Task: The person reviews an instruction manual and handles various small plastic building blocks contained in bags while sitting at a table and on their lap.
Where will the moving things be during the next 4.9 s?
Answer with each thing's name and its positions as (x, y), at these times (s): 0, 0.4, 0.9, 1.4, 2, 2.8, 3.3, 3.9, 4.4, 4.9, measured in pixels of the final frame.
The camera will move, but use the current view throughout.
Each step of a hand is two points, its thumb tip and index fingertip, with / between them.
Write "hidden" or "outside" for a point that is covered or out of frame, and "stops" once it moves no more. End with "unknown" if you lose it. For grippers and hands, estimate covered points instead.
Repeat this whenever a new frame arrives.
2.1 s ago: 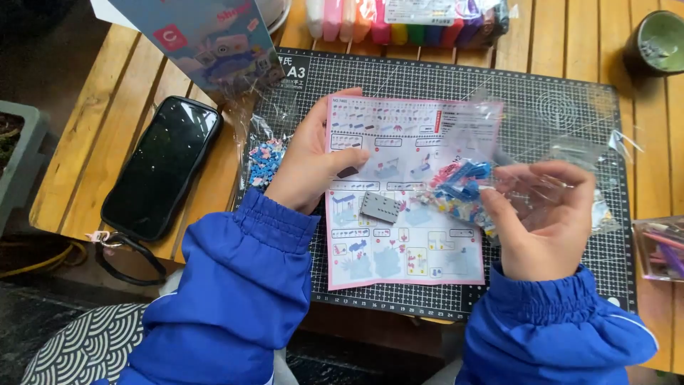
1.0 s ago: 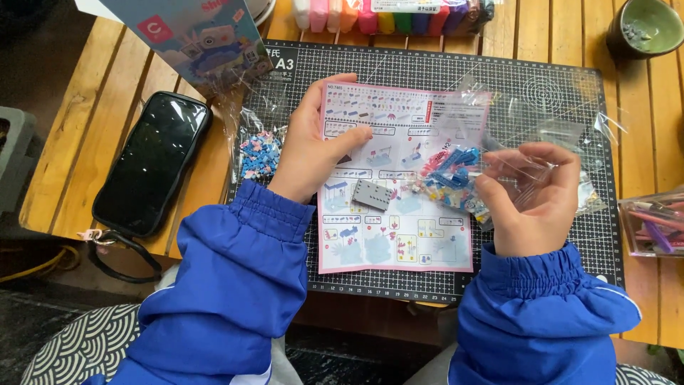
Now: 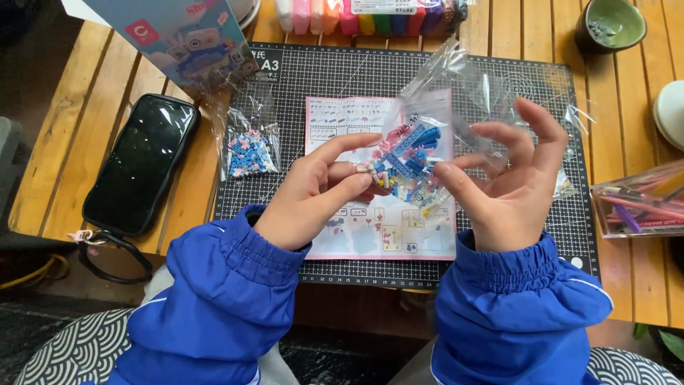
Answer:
clear bag of multicolored blocks: (417, 155) (415, 157) (417, 160) (452, 169) (539, 140) (543, 148) stops
clear bag of mostly blue and pink blocks: (249, 148) (249, 148) (249, 148) (249, 148) (252, 150) (338, 159) (404, 127) (393, 158) (384, 160) (379, 164)
left hand: (368, 180)/(380, 138) (370, 180)/(379, 136) (365, 180)/(377, 133) (333, 177)/(330, 157) (245, 160)/(227, 151) (316, 158)/(292, 106) (368, 134)/(357, 85) (366, 179)/(362, 132) (361, 182)/(377, 152) (369, 184)/(378, 174)
right hand: (436, 168)/(514, 109) (437, 167)/(511, 107) (471, 159)/(515, 110) (500, 159)/(551, 115) (576, 151)/(593, 149) (415, 124)/(423, 85) (497, 120)/(473, 113) (475, 185)/(435, 168) (440, 186)/(407, 181) (426, 181)/(404, 174)

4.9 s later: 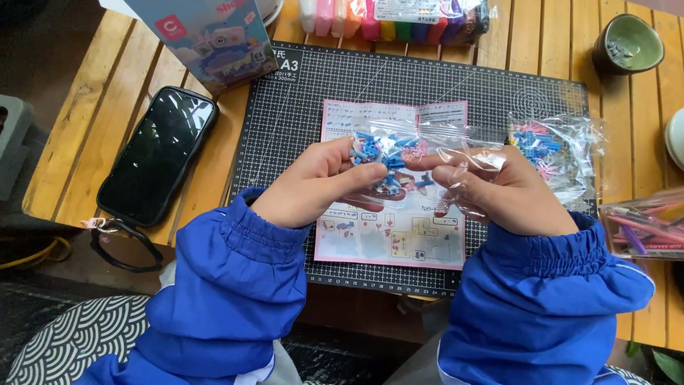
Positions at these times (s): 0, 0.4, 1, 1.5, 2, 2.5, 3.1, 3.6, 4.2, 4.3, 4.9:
clear bag of mostly blue and pink blocks: (391, 155) (390, 159) (385, 157) (380, 155) (382, 154) (380, 154) (378, 150) (372, 142) (342, 117) (342, 117) (370, 136)
left hand: (382, 173)/(389, 164) (382, 173)/(397, 159) (379, 172)/(390, 162) (377, 168)/(392, 157) (382, 168)/(387, 157) (382, 171)/(385, 135) (380, 166)/(378, 133) (357, 152)/(359, 122) (330, 123)/(326, 95) (329, 125)/(325, 97) (353, 147)/(355, 112)
right hand: (437, 173)/(414, 167) (426, 183)/(409, 177) (415, 184)/(401, 171) (406, 175)/(397, 163) (407, 167)/(398, 163) (406, 169)/(399, 161) (401, 159)/(404, 169) (420, 148)/(416, 144) (412, 165)/(416, 158) (417, 169)/(417, 152) (441, 140)/(428, 132)

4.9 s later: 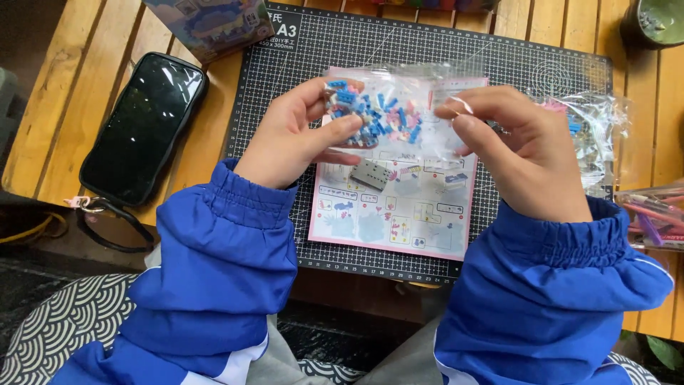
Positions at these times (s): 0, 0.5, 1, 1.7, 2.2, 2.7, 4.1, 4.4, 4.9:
clear bag of mostly blue and pink blocks: (377, 112) (391, 129) (393, 142) (393, 141) (399, 137) (407, 130) stops
left hand: (358, 125)/(360, 85) (358, 133)/(378, 91) (361, 161)/(383, 93) (356, 141)/(378, 87) (355, 142)/(385, 82) (365, 144)/(377, 94) (361, 138)/(375, 85) (369, 155)/(377, 74) (370, 152)/(371, 84)
right hand: (457, 118)/(442, 109) (446, 156)/(407, 156) (456, 161)/(412, 167) (447, 151)/(416, 154) (455, 153)/(419, 135) (462, 147)/(427, 144) (459, 137)/(429, 119) (460, 135)/(432, 123) (447, 139)/(424, 136)

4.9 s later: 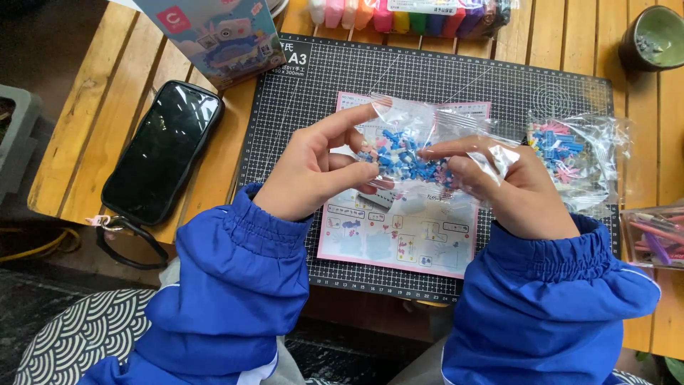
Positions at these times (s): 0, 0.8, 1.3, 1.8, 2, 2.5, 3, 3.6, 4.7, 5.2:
clear bag of mostly blue and pink blocks: (406, 154) (408, 147) (411, 192) (388, 180) (373, 166) (380, 157) (373, 165) (349, 160) (346, 164) (352, 159)
light blue cardboard toy box: (218, 36) (218, 36) (218, 36) (218, 36) (218, 36) (218, 36) (218, 36) (218, 36) (292, 89) (255, 28)
left hand: (374, 172)/(376, 108) (376, 154)/(370, 90) (429, 229)/(448, 137) (398, 221)/(407, 129) (384, 203)/(382, 114) (383, 191)/(385, 111) (384, 200)/(378, 117) (365, 192)/(353, 112) (369, 190)/(341, 103) (364, 190)/(350, 108)
right hand: (448, 160)/(427, 157) (441, 166)/(425, 139) (440, 195)/(422, 184) (497, 176)/(489, 167) (526, 169)/(512, 167) (508, 173)/(495, 165) (479, 206)/(474, 186) outside (295, 97)/(289, 91) outside

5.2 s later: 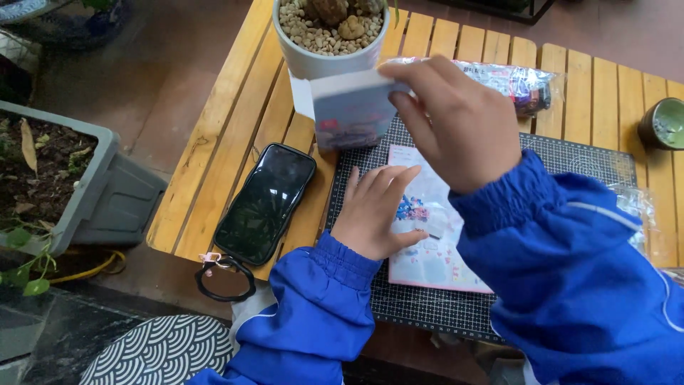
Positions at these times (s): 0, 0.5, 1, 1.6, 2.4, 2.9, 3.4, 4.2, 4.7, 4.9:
clear bag of mostly blue and pink blocks: (415, 210) (403, 207) (398, 206) (386, 194) (410, 207) (434, 219) stops
light blue cardboard toy box: (351, 109) (363, 127) stops
left hand: (423, 236)/(417, 170) (421, 228)/(412, 166) (413, 231)/(408, 167) (407, 218)/(401, 156) (412, 225)/(425, 187) (428, 240)/(448, 194) (442, 242)/(457, 179) (448, 228)/(440, 215) (445, 234)/(433, 221) (440, 235)/(415, 213)
right hand: (396, 94)/(390, 67) (503, 235)/(507, 204) (494, 269)/(494, 240) (519, 236)/(517, 210) (495, 238)/(491, 223) (468, 225)/(454, 212) (475, 227)/(463, 216) (491, 241)/(489, 226) (478, 250)/(483, 233) (475, 249)/(481, 240)

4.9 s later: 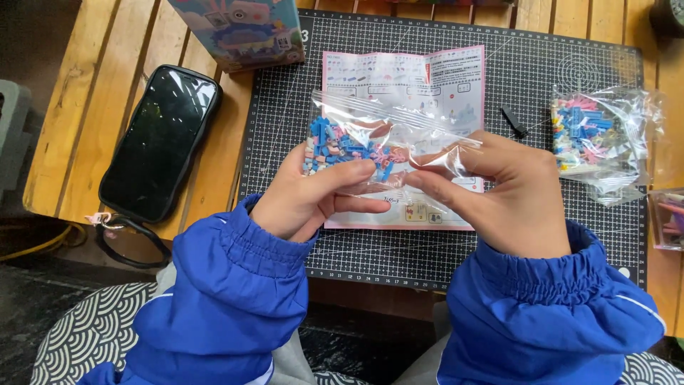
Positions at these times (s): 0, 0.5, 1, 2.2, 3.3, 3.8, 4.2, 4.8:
left hand: (365, 168)/(346, 145) (365, 170)/(372, 150) (368, 179)/(383, 149) (357, 164)/(380, 149) (374, 194)/(373, 137) (378, 192)/(366, 133) (379, 183)/(365, 136) (382, 185)/(360, 147)
right hand: (411, 182)/(419, 170) (404, 182)/(413, 165) (405, 184)/(408, 167) (423, 168)/(415, 163) (410, 177)/(398, 179) (414, 176)/(396, 174) (412, 180)/(413, 192) (403, 186)/(401, 182)

